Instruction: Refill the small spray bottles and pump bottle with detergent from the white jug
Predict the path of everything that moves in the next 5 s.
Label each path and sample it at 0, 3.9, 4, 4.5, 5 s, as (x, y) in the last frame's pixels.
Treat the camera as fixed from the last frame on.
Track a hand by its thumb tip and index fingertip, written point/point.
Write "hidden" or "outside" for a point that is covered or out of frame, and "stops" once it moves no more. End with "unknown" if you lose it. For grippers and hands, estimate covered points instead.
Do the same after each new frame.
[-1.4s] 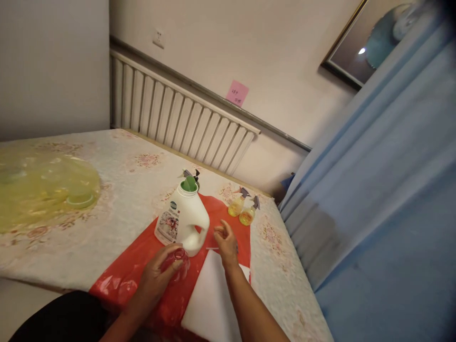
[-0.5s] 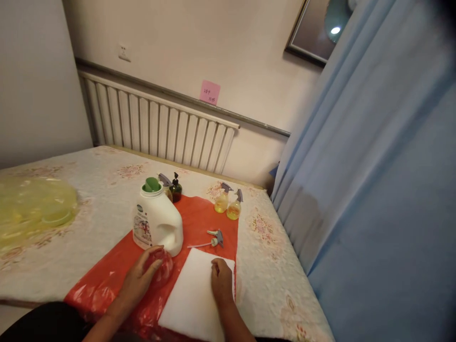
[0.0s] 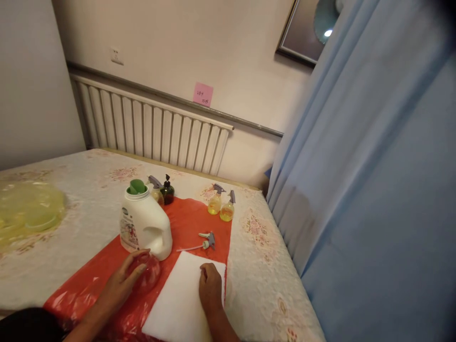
left hand: (144, 261)/(146, 251) (191, 249)/(194, 244) (200, 243)/(202, 244) (207, 246)/(208, 243) (205, 243)/(207, 238)

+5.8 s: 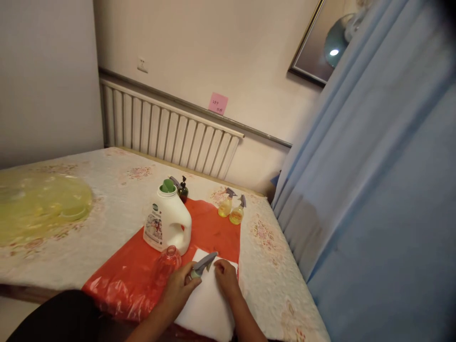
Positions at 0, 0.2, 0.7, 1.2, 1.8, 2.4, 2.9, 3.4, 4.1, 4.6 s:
clear pink bottle: (166, 266) (166, 266) (166, 266) (168, 263) (174, 261) (174, 265) stops
grey trigger spray head with tube: (202, 264) (201, 263) (209, 266) (209, 230) (180, 233) (174, 242) stops
left hand: (199, 279)/(202, 273) (198, 277)/(198, 266) (197, 289)/(206, 270) (167, 263)/(160, 245) (172, 267)/(169, 248) stops
right hand: (219, 269)/(214, 267) (217, 273)/(213, 271) (195, 277)/(197, 272) (196, 237)/(201, 230) (174, 245)/(174, 243) (171, 255)/(167, 250) (168, 256)/(170, 251) (171, 254)/(166, 246) (167, 256)/(171, 247) (168, 254)/(170, 249)

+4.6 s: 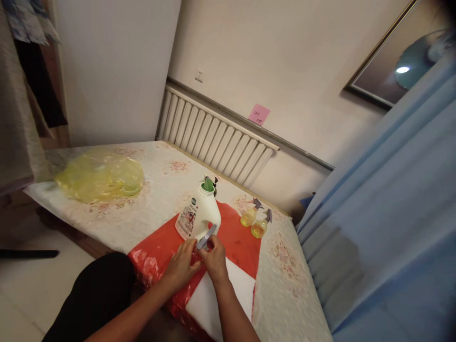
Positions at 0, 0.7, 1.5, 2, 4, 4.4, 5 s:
right hand: (200, 246)/(201, 241) (198, 247)/(200, 241) (200, 249)/(199, 242) (199, 249)/(200, 243) (198, 250)/(201, 241) (199, 250)/(200, 243) (229, 266)/(226, 261)

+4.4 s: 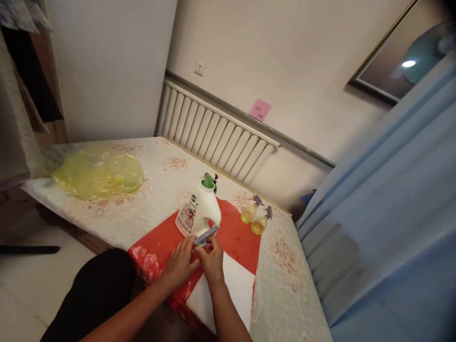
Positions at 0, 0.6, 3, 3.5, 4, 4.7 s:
clear pink bottle: (195, 255) (195, 254) (257, 230) (258, 232) stops
grey trigger spray head with tube: (206, 236) (206, 234) (269, 216) (270, 218) stops
left hand: (197, 256)/(197, 239) (196, 262)/(199, 238) (264, 234)/(263, 223) (263, 236)/(265, 223) (260, 238)/(260, 226) (219, 283)/(227, 268)
right hand: (199, 247)/(200, 240) (229, 262)/(226, 257) unknown

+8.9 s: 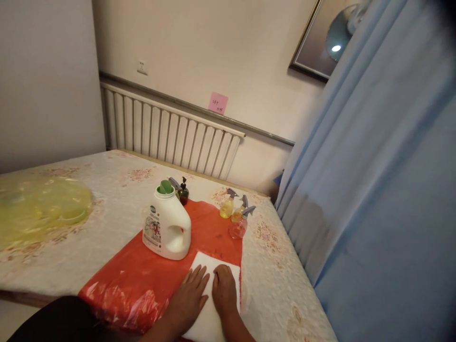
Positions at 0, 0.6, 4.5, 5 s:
ribbed pale yellow spray bottle: (175, 187) (175, 187) (186, 191) (190, 229)
left hand: (202, 292)/(210, 275) (202, 292)/(210, 275) (186, 258)/(192, 255) (186, 259)/(198, 253)
right hand: (220, 275)/(214, 278) (219, 275)/(214, 278) (192, 192)/(195, 193) (215, 226)/(222, 222)

